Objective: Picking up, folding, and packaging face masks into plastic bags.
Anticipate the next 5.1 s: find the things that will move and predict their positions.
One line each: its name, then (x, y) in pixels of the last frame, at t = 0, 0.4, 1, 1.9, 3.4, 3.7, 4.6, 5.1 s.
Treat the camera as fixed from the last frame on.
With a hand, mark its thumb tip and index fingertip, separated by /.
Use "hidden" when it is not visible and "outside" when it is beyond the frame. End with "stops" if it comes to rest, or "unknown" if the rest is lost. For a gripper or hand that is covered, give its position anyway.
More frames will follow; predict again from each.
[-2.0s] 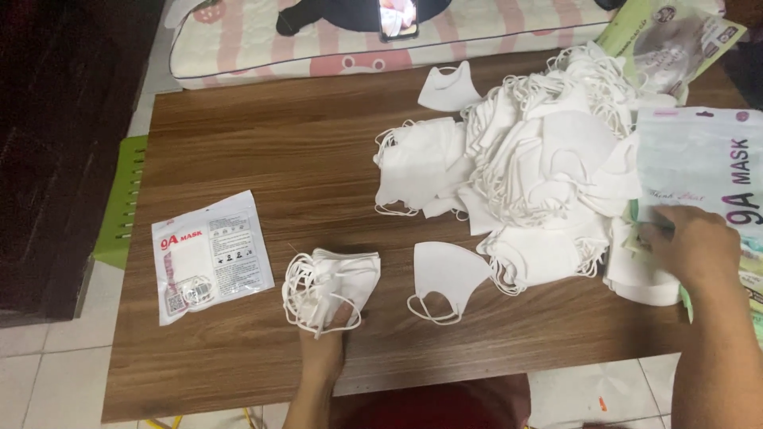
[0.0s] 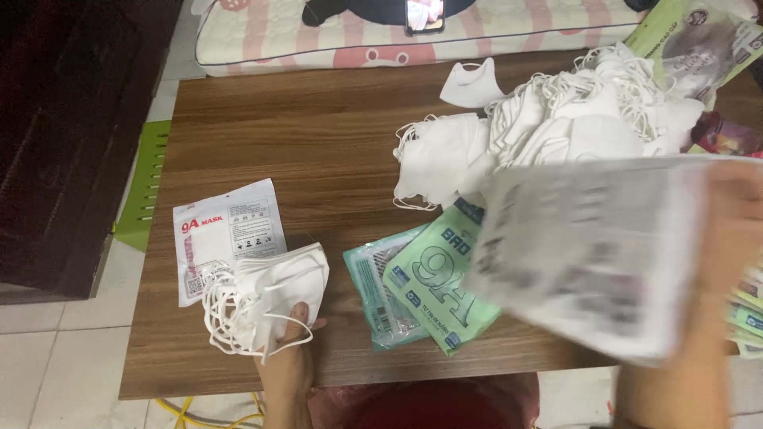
stack of white face masks: (269, 298) (276, 292) (278, 297) (439, 304) (508, 277) (436, 317) (428, 309) (412, 299)
teal plastic bag with clear window: (387, 290) (387, 290) (387, 290) (387, 290) (367, 283) (377, 280) (378, 284) (384, 294)
green Bao An 9A bag: (447, 276) (447, 276) (443, 272) (680, 184) stops
pale bag with purple 9A MASK lettering: (587, 254) (721, 194) (742, 240) stops
left hand: (301, 305)/(294, 298) (309, 300)/(302, 293) (308, 306)/(289, 289) (444, 329)/(432, 298) (388, 313)/(397, 309) (414, 309)/(417, 288) (414, 324)/(417, 319) (427, 341)/(434, 323)
right hand: (673, 215)/(668, 188) (719, 204)/(719, 194) (493, 277)/(503, 243) (465, 329)/(463, 286) (519, 273)/(522, 255) (451, 306)/(443, 283) (429, 301)/(428, 288) (424, 310)/(425, 301)

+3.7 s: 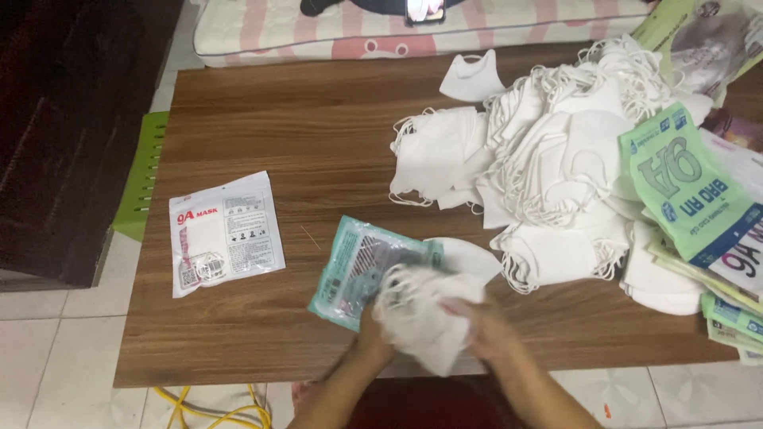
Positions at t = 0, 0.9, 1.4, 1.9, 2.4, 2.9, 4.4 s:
stack of white face masks: (429, 313) (421, 305) (406, 294) (391, 322) (392, 324) (406, 359) (316, 211)
teal plastic bag with clear window: (370, 274) (371, 279) (377, 289) (387, 320) (401, 320) (404, 348) (314, 214)
white mask packet with red 9A logo: (227, 234) (227, 234) (227, 234) (227, 234) (227, 234) (227, 234) (211, 197)
left hand: (407, 304)/(411, 284) (407, 320)/(410, 314) (419, 337)/(427, 319) (445, 364)/(452, 351) (457, 368)/(453, 372) (385, 335)/(373, 337) (263, 228)/(229, 207)
right hand: (445, 302)/(438, 279) (422, 297)/(422, 284) (418, 306)/(419, 297) (390, 318)/(391, 300) (426, 318)/(428, 307) (431, 278)/(431, 271) (319, 261)/(305, 235)

